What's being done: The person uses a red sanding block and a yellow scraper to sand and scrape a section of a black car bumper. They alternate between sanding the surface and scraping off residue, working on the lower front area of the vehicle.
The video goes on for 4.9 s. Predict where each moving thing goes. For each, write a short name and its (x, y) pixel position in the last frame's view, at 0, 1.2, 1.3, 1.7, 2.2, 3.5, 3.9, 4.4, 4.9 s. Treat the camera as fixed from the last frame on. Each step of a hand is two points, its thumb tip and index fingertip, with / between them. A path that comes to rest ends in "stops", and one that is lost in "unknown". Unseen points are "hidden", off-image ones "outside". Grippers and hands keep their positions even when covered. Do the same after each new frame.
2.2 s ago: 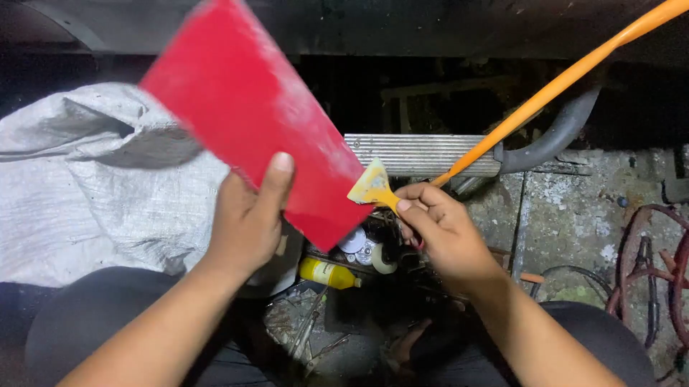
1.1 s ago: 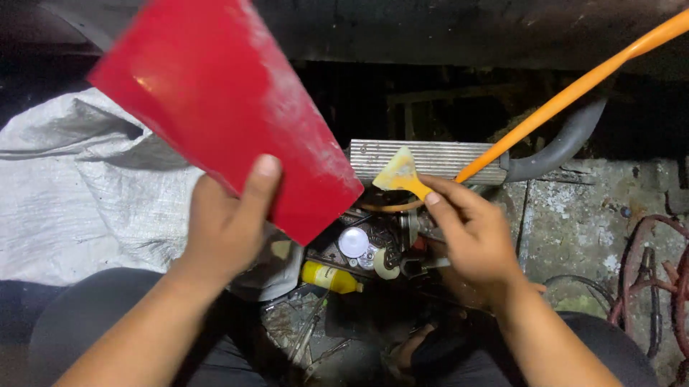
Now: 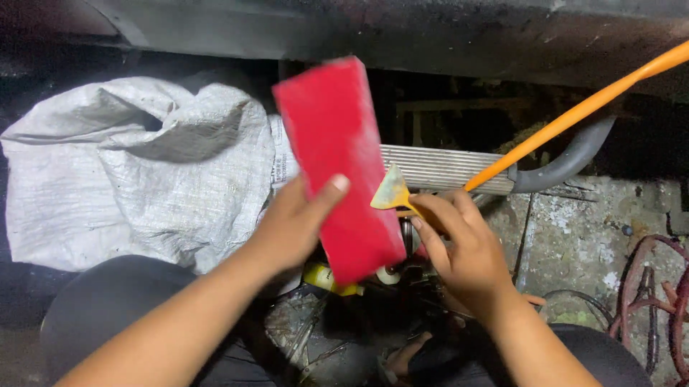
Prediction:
red rectangular spreader sheet: (340, 170) (384, 238) (378, 219) (281, 116) (406, 197) (384, 203) (383, 229) (376, 189) (288, 119)
yellow plastic scraper: (397, 195) (463, 166) (432, 174) (404, 191) (424, 215) (462, 168) (474, 184) (484, 207) (426, 205)
left hand: (350, 178)/(355, 184) (387, 254)/(382, 248) (385, 227)/(385, 226) (309, 164)/(318, 158) (354, 236)/(391, 177) (361, 235)/(390, 188) (363, 231)/(421, 249) (307, 163)/(321, 200) (323, 162)/(322, 148)
right hand: (414, 220)/(410, 196) (467, 198)/(468, 172) (457, 203)/(450, 178) (429, 209)/(414, 190) (429, 223)/(410, 199) (483, 205)/(470, 175) (444, 211)/(442, 237) (421, 228)/(462, 244) (393, 221)/(421, 242)

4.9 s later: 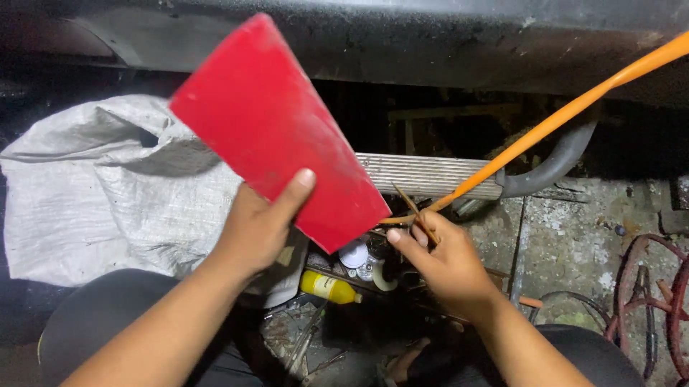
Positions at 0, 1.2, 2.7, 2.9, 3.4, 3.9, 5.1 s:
red rectangular spreader sheet: (280, 134) (392, 262) (345, 196) (274, 138) (400, 228) (361, 215) (361, 211)
yellow plastic scraper: (417, 213) (461, 183) (385, 216) (369, 230) (393, 210) (422, 182) (436, 187)
left hand: (314, 175)/(315, 161) (389, 277)/(373, 293) (355, 205)/(357, 222) (292, 169)/(310, 166) (355, 257)/(389, 210) (366, 229)/(366, 232) (358, 230)/(362, 211)
right hand: (385, 229)/(413, 250) (467, 205)/(468, 181) (396, 239)/(389, 210) (390, 243)/(377, 229) (409, 222)/(411, 249) (438, 207)/(428, 177) (444, 212)/(440, 183)

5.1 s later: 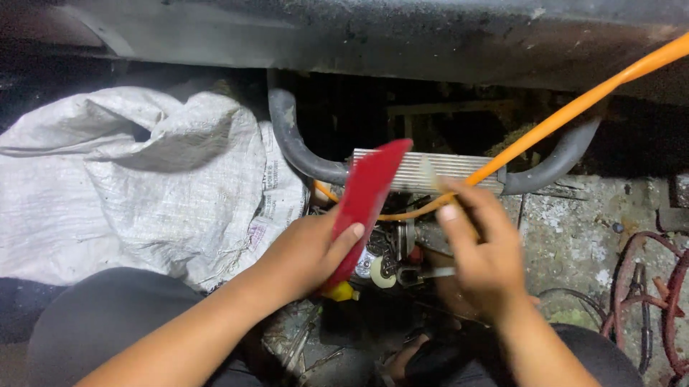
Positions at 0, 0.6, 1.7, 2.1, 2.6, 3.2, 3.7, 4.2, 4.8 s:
red rectangular spreader sheet: (362, 210) (352, 166) (349, 181) (394, 199) (344, 177) (405, 220) (355, 209) (363, 201) (358, 211)
yellow plastic scraper: (439, 186) (374, 221) (374, 223) (432, 211) (385, 208) (428, 247) (390, 199) (377, 227) (411, 186)
left hand: (359, 229)/(362, 210) (341, 214)/(347, 166) (341, 221)/(347, 171) (356, 240)/(381, 184) (349, 213)/(349, 239) (368, 247)/(392, 198) (359, 221)/(360, 230) (320, 229)/(360, 182) (358, 217)/(366, 225)
right hand: (447, 211)/(443, 181) (390, 232)/(378, 219) (388, 233)/(376, 219) (450, 223)/(429, 203) (397, 239)/(393, 205) (416, 228)/(420, 241) (406, 232)/(398, 208) (394, 231)/(378, 224) (434, 221)/(422, 191)

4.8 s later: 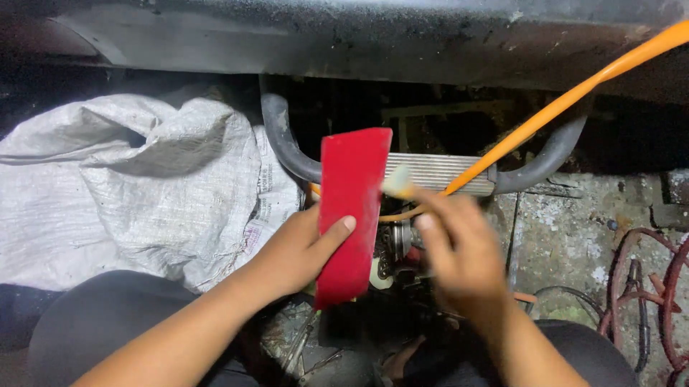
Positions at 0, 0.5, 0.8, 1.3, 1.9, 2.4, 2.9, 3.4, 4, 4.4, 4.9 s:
red rectangular spreader sheet: (351, 213) (358, 208) (371, 200) (309, 163) (372, 191) (326, 180) (365, 188) (348, 204) (374, 202) (348, 206) (326, 158)
yellow plastic scraper: (403, 187) (374, 226) (425, 193) (369, 211) (411, 201) (372, 210) (379, 220) (389, 199) (404, 218) (422, 186) (368, 216)
left hand: (351, 218)/(360, 226) (333, 231)/(350, 189) (349, 239)/(370, 195) (317, 189)/(327, 196) (349, 226)/(369, 185) (333, 205)/(338, 213) (355, 230)/(354, 213) (358, 218)/(359, 223) (350, 245)/(373, 186) (349, 218)/(344, 234) (323, 208)/(316, 210)
right hand: (426, 221)/(414, 192) (386, 229)/(369, 216) (448, 210)/(426, 187) (386, 244)/(373, 216) (431, 212)/(410, 196) (382, 244)/(375, 216) (403, 226)/(386, 215) (411, 230)/(397, 205) (419, 220)/(397, 207) (438, 220)/(432, 188) (388, 226)/(375, 217)

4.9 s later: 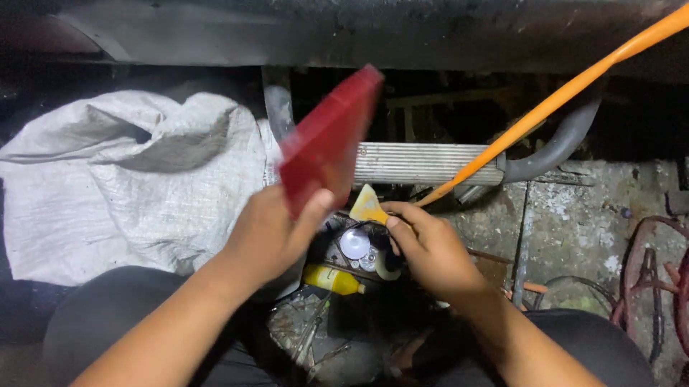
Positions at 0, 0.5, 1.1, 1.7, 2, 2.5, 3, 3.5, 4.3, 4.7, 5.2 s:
red rectangular spreader sheet: (327, 153) (354, 215) (288, 138) (370, 198) (318, 168) (353, 161) (355, 209) (332, 160) (347, 195) (292, 140) (368, 191)
yellow plastic scraper: (371, 210) (446, 168) (383, 217) (473, 159) (378, 204) (381, 209) (430, 177) (375, 221) (400, 193) (376, 222) (460, 159)
left hand: (326, 203)/(319, 204) (352, 231)/(363, 206) (304, 191)/(308, 167) (352, 232)/(366, 198) (330, 189)/(336, 191) (342, 209)/(331, 218) (354, 218)/(359, 210) (330, 208)/(323, 221) (349, 208)/(353, 214) (305, 194)/(301, 201) (347, 230)/(367, 183)
right hand: (392, 219)/(379, 210) (465, 196)/(456, 172) (403, 227)/(390, 217) (486, 188)/(477, 165) (393, 231)/(381, 208) (405, 219)/(390, 211) (443, 210)/(437, 172) (391, 232)/(379, 217) (411, 221)/(404, 190) (393, 228)/(381, 217) (478, 189)/(465, 165)

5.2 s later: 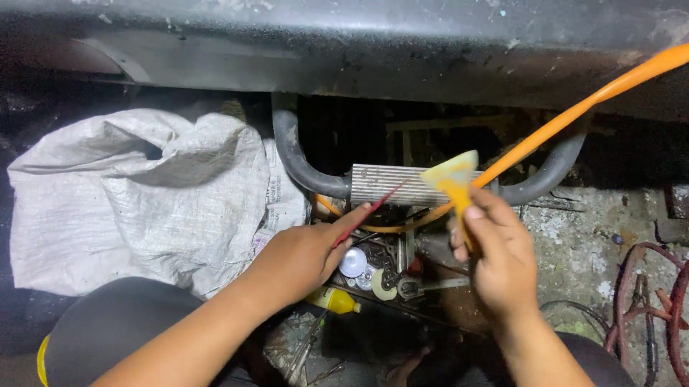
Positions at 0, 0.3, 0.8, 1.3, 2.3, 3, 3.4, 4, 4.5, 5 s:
red rectangular spreader sheet: (368, 213) (354, 226) (316, 177) (340, 191) outside outside (274, 17) (215, 16) outside (378, 16)
yellow plastic scraper: (455, 186) (409, 191) (369, 222) (438, 181) outside outside outside outside (572, 43) (624, 59)
left hand: (347, 250)/(367, 205) (353, 235)/(350, 246) (319, 222)/(313, 236) (334, 216)/(329, 218) outside outside (290, 60)/outside (229, 68)/outside outside (389, 48)/outside
right hand: (472, 214)/(460, 192) (432, 233)/(423, 196) (387, 237)/(375, 223) (453, 199)/(434, 185) outside (620, 33)/outside outside outside (547, 111)/(571, 45) (595, 108)/(612, 50)

